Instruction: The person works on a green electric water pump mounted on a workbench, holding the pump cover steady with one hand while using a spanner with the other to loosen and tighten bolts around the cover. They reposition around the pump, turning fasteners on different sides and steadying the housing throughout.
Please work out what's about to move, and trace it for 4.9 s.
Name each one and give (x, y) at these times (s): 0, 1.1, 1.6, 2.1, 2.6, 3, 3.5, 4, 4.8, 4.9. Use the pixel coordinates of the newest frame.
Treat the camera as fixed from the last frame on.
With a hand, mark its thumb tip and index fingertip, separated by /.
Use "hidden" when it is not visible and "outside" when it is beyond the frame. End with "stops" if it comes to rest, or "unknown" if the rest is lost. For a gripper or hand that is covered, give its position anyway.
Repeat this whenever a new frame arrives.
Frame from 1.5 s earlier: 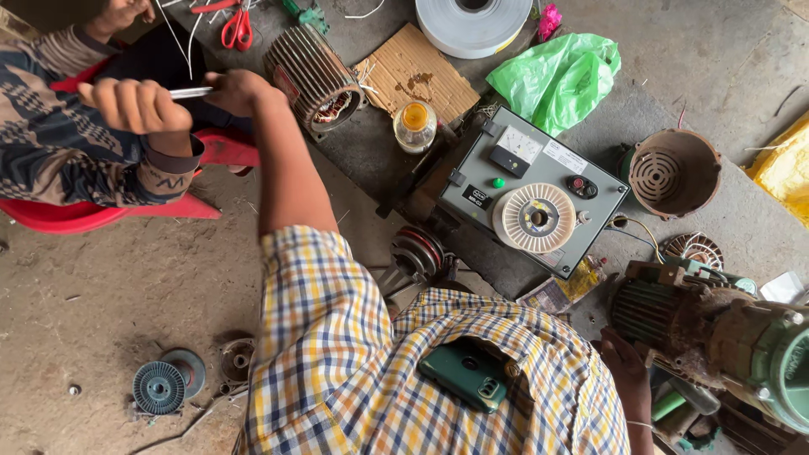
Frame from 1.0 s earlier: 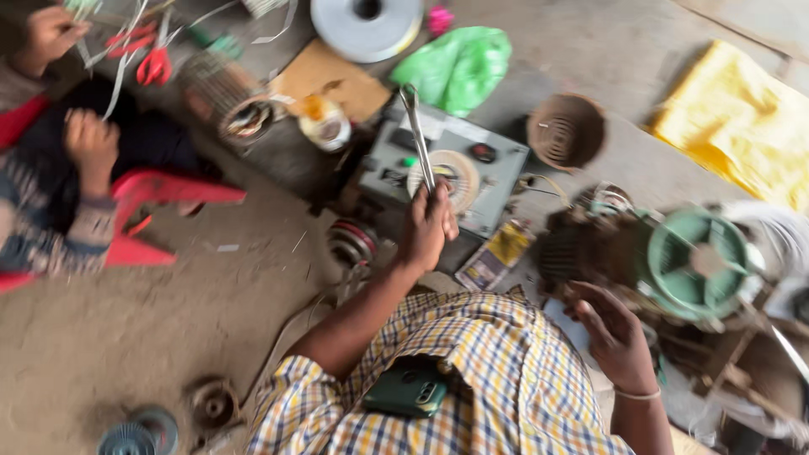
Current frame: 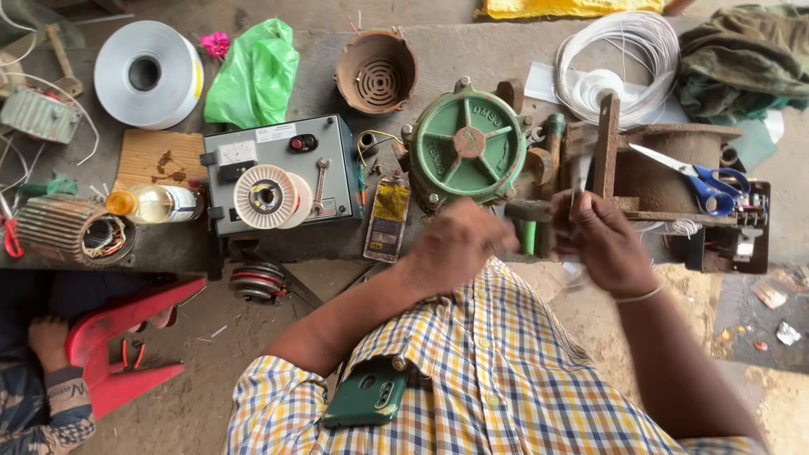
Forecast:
long steel ring spanner: (582, 177) (557, 150) (552, 250) (489, 184) (602, 195) (499, 265) (556, 140) (563, 277) (598, 171) (612, 192)
left hand: (509, 242)/(506, 233) (494, 202)/(502, 193) (464, 222)/(479, 152) (475, 209)/(490, 150) (475, 210)/(486, 153) (473, 214)/(482, 158) (478, 215)/(490, 161) stops
right hand: (574, 200)/(547, 213) (557, 165)/(575, 139) (582, 337)/(562, 311) (428, 135)/(424, 110) (672, 187)/(658, 190) (466, 347)/(463, 329) (547, 69)/(543, 42) (577, 353)/(575, 340) (643, 110)/(648, 113) (673, 162)/(672, 177)

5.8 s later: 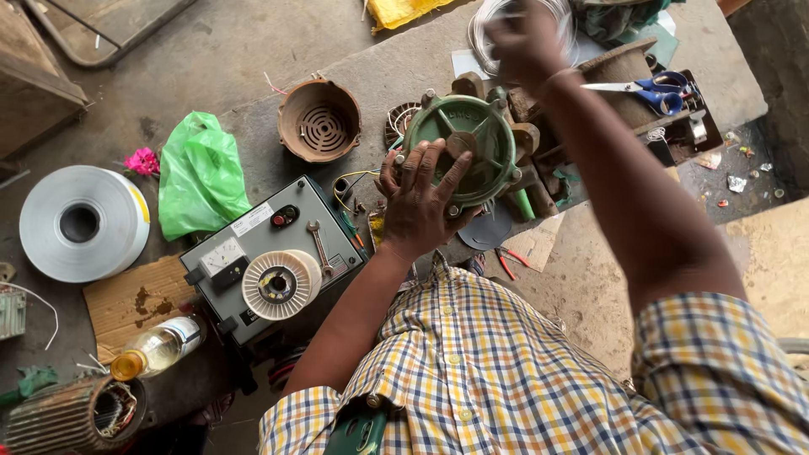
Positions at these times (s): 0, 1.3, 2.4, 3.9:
long steel ring spanner: (506, 107) (567, 225) (568, 203) (606, 72)
left hand: (479, 210)/(468, 155) (500, 190)/(511, 177) (419, 166)/(403, 153) (424, 159)/(413, 149)
right hand: (480, 32)/(492, 13) (549, 202)/(539, 212) (527, 178)/(541, 193) (539, 98)/(554, 98)

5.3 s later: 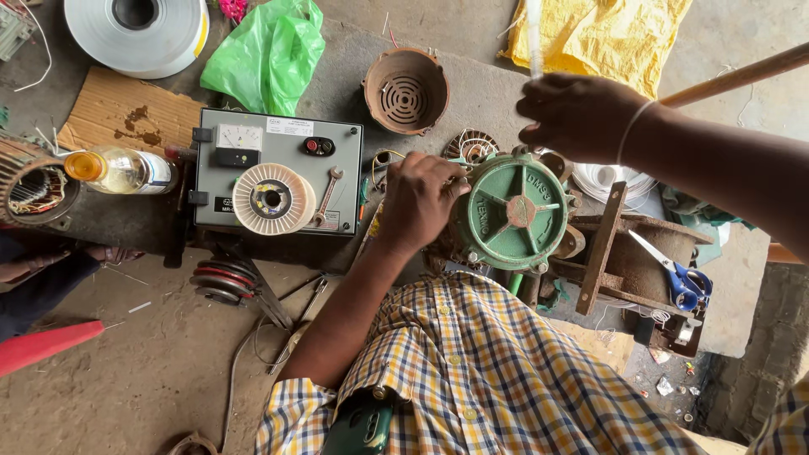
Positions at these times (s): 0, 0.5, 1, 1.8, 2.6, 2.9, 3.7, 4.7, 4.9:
long steel ring spanner: (536, 70) (598, 122) (536, 73) (614, 121) (612, 201) (581, 68) (609, 206) (619, 180) (616, 166)
right hand: (547, 140)/(525, 131) (538, 146)/(549, 147) (553, 143)/(538, 139) (542, 144)/(542, 144) (541, 146)/(548, 164) (552, 139)/(547, 129) (547, 158)/(546, 161) (538, 150)/(541, 161) (551, 141)/(545, 148)

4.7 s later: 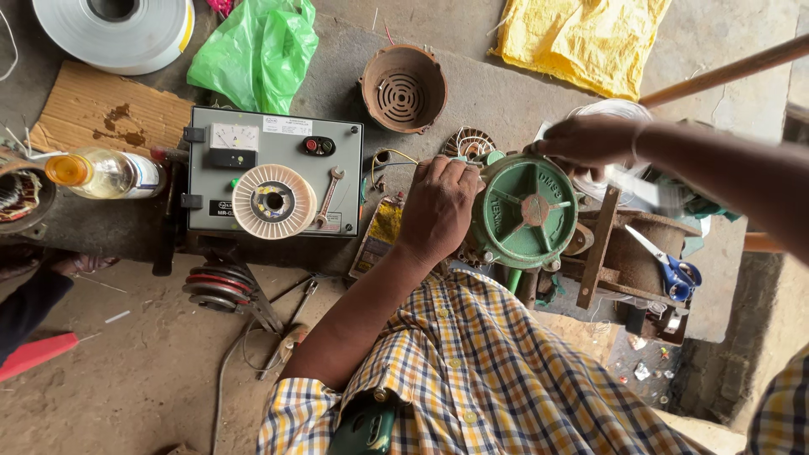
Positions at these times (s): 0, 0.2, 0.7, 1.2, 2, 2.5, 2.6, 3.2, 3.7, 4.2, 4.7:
long steel ring spanner: (616, 177) (613, 164) (492, 91) (539, 129) (617, 192) (517, 80) (498, 87) (521, 77) (540, 70) (531, 81) (521, 94)
right hand: (536, 148)/(538, 159) (549, 139)/(542, 146) (554, 142)/(536, 137) (551, 138)/(563, 152) (544, 142)/(547, 159) (559, 140)/(540, 140) (550, 143)/(544, 139) (557, 148)/(549, 140) (550, 143)/(532, 142) (535, 148)/(543, 155) (482, 174)/(488, 171)

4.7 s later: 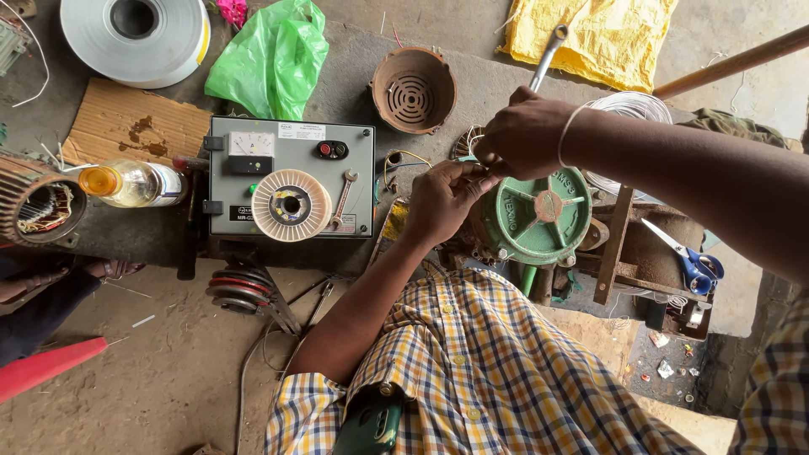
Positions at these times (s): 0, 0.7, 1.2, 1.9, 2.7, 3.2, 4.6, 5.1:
long steel ring spanner: (531, 91) (546, 122) (538, 235) (502, 105) (462, 237) hidden (400, 103) (570, 135)
green electric water pump: (540, 209) (537, 211) (534, 208) (524, 200) stops
left hand: (490, 180)/(485, 175) (483, 187)/(479, 174) (486, 175)/(484, 170) (484, 173)/(481, 159) (488, 167)/(490, 167) (481, 184)/(489, 168) (468, 179)/(476, 169) (538, 190)/(540, 175)
right hand: (494, 172)/(500, 169) (493, 174)/(499, 149) (582, 300)/(558, 275) (505, 16)/(503, 12) (433, 311)/(433, 296) unknown

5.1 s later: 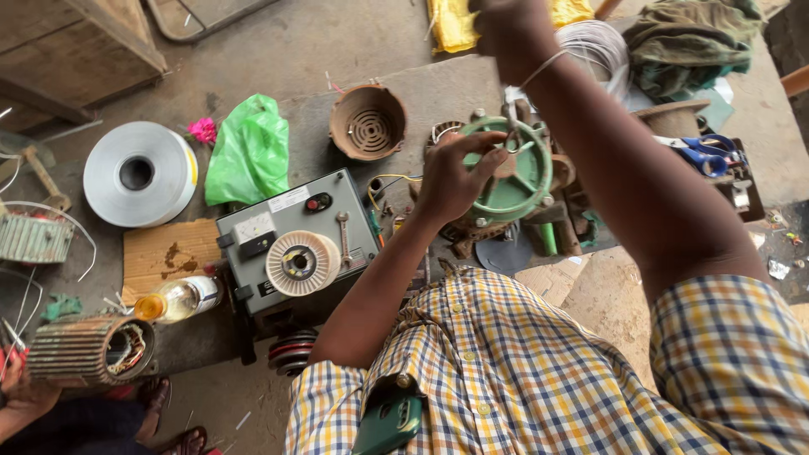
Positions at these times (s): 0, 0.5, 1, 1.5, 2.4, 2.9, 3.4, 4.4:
long steel ring spanner: (511, 95) (533, 77) (499, 73) (493, 82) (543, 59) (616, 105) (559, 195) hidden
green electric water pump: (502, 169) (475, 175) (467, 179) (470, 175) (488, 155) (501, 154) (494, 158) (509, 175)
left hand: (503, 155)/(501, 141) (530, 138)/(514, 132) (516, 141)/(503, 136) (521, 138)/(507, 131) (552, 190)/(528, 119) (546, 190)/(531, 122) (534, 191)/(521, 133) (531, 222)/(516, 160)
right hand: (459, 10)/(459, 2) outside outside (468, 2)/(460, 1) outside (651, 132)/(651, 115) (575, 270)/(558, 251) (446, 184)/(441, 174)

